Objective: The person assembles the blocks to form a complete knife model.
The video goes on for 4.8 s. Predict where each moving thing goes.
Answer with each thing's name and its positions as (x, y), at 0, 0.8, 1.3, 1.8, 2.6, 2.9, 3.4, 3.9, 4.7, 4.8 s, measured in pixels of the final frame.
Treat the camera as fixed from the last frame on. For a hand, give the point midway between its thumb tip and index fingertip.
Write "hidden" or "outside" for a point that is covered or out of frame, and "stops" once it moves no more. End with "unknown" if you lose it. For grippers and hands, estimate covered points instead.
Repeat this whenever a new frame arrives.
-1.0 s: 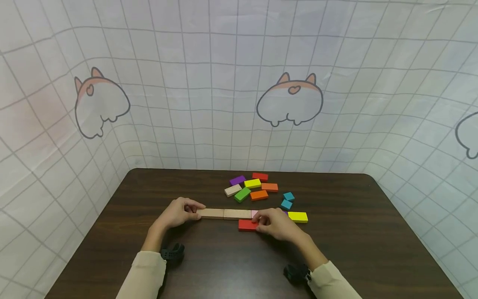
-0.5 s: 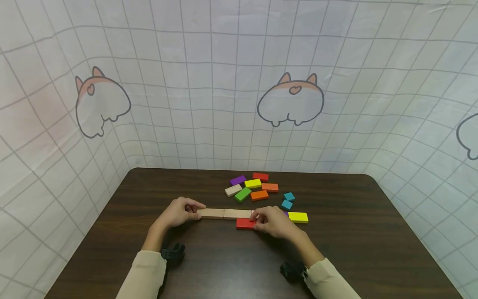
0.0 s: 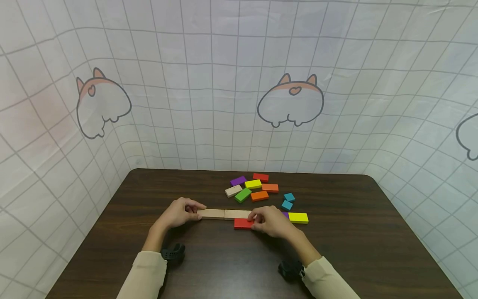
orange rectangular block: (260, 196) (260, 196) (260, 196) (260, 196) (260, 196) (259, 197) (257, 199) (259, 197) (268, 211) (270, 213)
right hand: (249, 221) (248, 221) (248, 221) (250, 215) (264, 193) (262, 194) (260, 197) (261, 196) (271, 209) (272, 212)

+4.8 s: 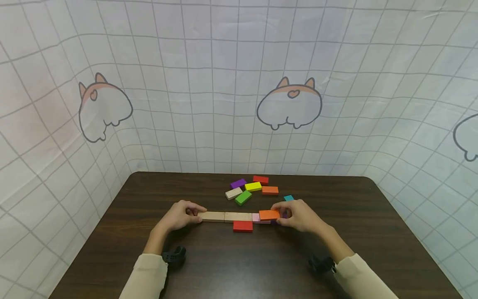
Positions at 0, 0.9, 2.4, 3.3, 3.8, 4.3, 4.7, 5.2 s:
orange rectangular block: (270, 215) (267, 229) (264, 228) stops
right hand: (272, 214) (270, 227) (267, 224) (265, 223) (267, 219) (272, 193) (273, 189) (272, 189)

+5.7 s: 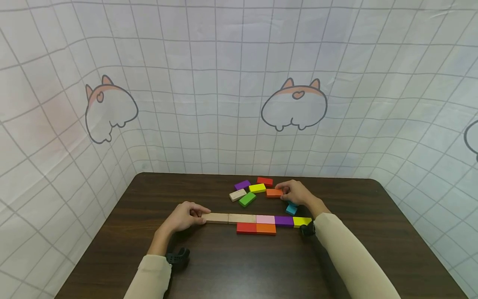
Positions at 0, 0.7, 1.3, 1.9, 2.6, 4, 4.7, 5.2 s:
orange rectangular block: (275, 193) (280, 197) (292, 219) (292, 232) (292, 233) (285, 230) stops
right hand: (276, 191) (282, 196) (293, 217) (294, 228) (292, 230) (287, 227) (287, 226) (281, 212)

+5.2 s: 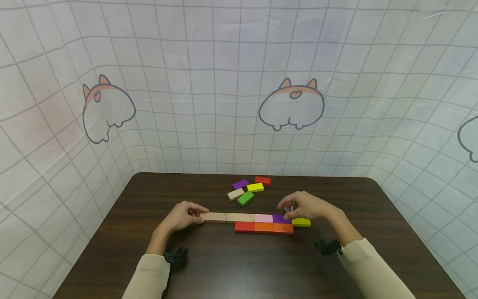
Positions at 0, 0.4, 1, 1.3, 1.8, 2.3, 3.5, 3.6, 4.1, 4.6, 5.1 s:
green rectangular block: (246, 199) (246, 199) (246, 199) (245, 200) (244, 202) (246, 201) (256, 232) (255, 235) (252, 239) (251, 240) (247, 238)
right hand: (279, 211) (260, 197) (250, 194) (248, 195) (247, 199) (249, 199) (260, 230) (259, 232) (256, 236) (255, 237) (251, 236)

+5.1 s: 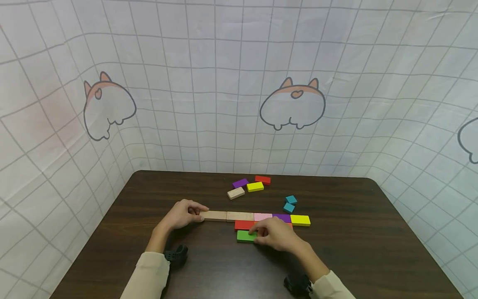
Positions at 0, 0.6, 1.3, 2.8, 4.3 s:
yellow rectangular block: (255, 187) (255, 187) (255, 187) (254, 188) (263, 201)
right hand: (251, 234) (249, 234) (249, 233) (256, 187) (265, 200)

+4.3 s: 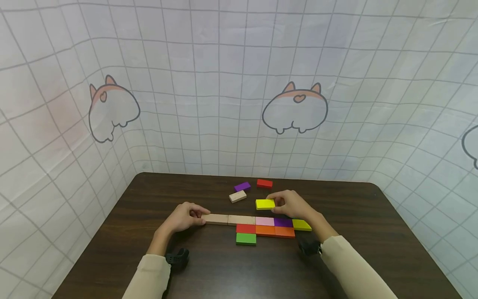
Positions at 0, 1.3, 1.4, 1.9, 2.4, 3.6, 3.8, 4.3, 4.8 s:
yellow rectangular block: (265, 204) (270, 239) (270, 240) (270, 243) (269, 243) (266, 239) stops
right hand: (267, 203) (272, 236) (272, 238) (273, 241) (270, 240) (269, 238) (269, 238) (271, 229) (259, 202)

